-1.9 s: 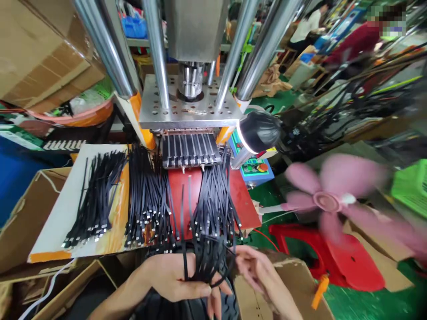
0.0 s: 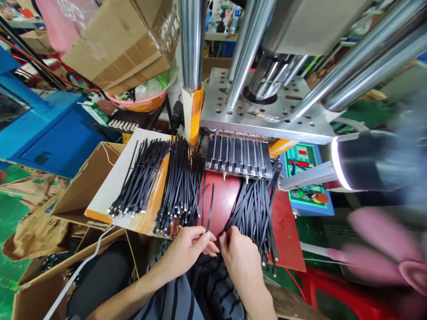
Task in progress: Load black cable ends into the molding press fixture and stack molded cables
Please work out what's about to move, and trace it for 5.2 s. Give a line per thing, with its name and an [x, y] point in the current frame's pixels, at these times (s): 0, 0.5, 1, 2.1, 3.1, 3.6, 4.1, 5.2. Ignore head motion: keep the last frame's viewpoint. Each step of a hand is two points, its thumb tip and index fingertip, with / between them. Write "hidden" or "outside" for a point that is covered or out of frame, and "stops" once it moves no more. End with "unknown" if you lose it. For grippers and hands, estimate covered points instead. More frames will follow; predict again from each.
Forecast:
pair of flat black cables: [209, 228] [223, 244] [232, 220] [225, 184] [213, 146] [216, 147] [215, 150] [215, 150]
left hand: [214, 230]/[216, 242] [229, 242]/[236, 259] [243, 206]/[242, 210] [221, 145]/[221, 147] [215, 176]/[220, 162] [222, 153]/[221, 139] [201, 180]/[206, 168] [226, 227]/[233, 238]
right hand: [226, 231]/[227, 239] [225, 297]/[221, 282] [224, 232]/[214, 226] [219, 201]/[230, 214] [221, 141]/[222, 144] [228, 143]/[222, 139] [209, 205]/[208, 202] [223, 296]/[229, 306]

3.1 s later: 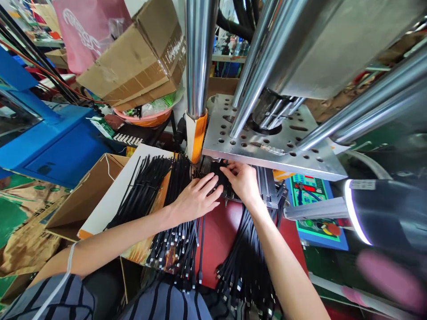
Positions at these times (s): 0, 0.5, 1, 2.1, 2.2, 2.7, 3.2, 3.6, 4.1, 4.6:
pair of flat black cables: hidden hidden hidden [221, 285] [225, 284] [233, 269] [235, 260] [238, 209] [233, 176] [235, 175]
left hand: [216, 202]/[222, 188] [223, 179]/[223, 163] [200, 211]/[206, 197] [226, 272]/[233, 284] [232, 291]/[238, 307] [243, 261]/[244, 260] [255, 259]/[245, 263] [232, 166]/[232, 172] [223, 198]/[233, 193] [232, 209]/[237, 192]
right hand: [223, 166]/[224, 168] [231, 168]/[224, 162] [208, 237]/[208, 233] outside outside [224, 278]/[225, 300] [218, 271]/[222, 290] [242, 213]/[254, 228] [232, 167]/[236, 175] [240, 169]/[239, 171]

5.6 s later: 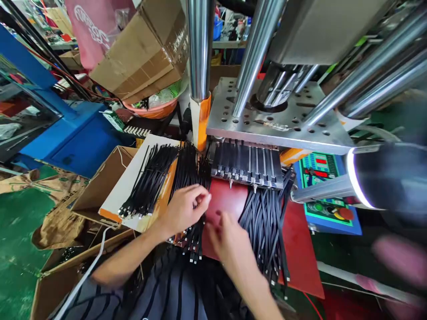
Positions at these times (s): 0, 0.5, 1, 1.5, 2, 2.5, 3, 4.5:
pair of flat black cables: hidden [207, 259] [224, 240] [239, 262] [242, 237] [248, 231] [242, 212] [261, 163]
left hand: [211, 193]/[211, 199] [206, 229]/[211, 227] [233, 242]/[238, 254] [241, 283]/[246, 305] [257, 221]/[253, 231] [264, 230]/[255, 234] [267, 183]/[254, 187] [261, 188]/[259, 166]
right hand: [215, 215]/[216, 210] [219, 271]/[220, 282] [242, 256]/[245, 275] [246, 249]/[241, 266] [235, 244]/[232, 255] [237, 240]/[233, 250] [226, 238]/[230, 253] [269, 171]/[257, 161]

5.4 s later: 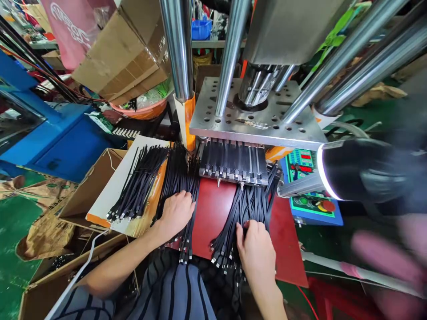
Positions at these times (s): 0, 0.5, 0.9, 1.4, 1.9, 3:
pair of flat black cables: hidden [223, 230] [233, 250] [240, 231] [245, 229] [236, 211]
left hand: [191, 203]/[189, 205] [226, 235]/[224, 249] [228, 273]/[220, 283] [249, 228]/[248, 234] [249, 223]/[251, 227] [253, 170]/[244, 180]
right hand: [241, 225]/[244, 235] [227, 261]/[230, 279] [236, 237]/[226, 235] [229, 234]/[234, 255] [238, 239]/[232, 234] [223, 245]/[227, 262]

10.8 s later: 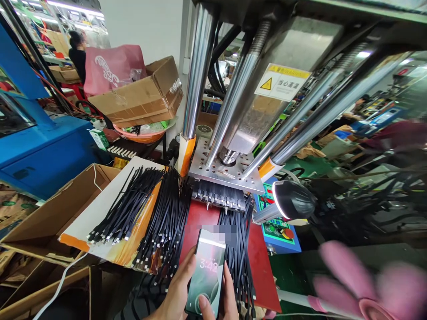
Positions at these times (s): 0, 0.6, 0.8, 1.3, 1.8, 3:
right hand: [207, 291]/[221, 261] [219, 292]/[230, 265] [217, 295]/[228, 265] [223, 296]/[220, 277] [230, 294]/[227, 265] [211, 298]/[225, 264]

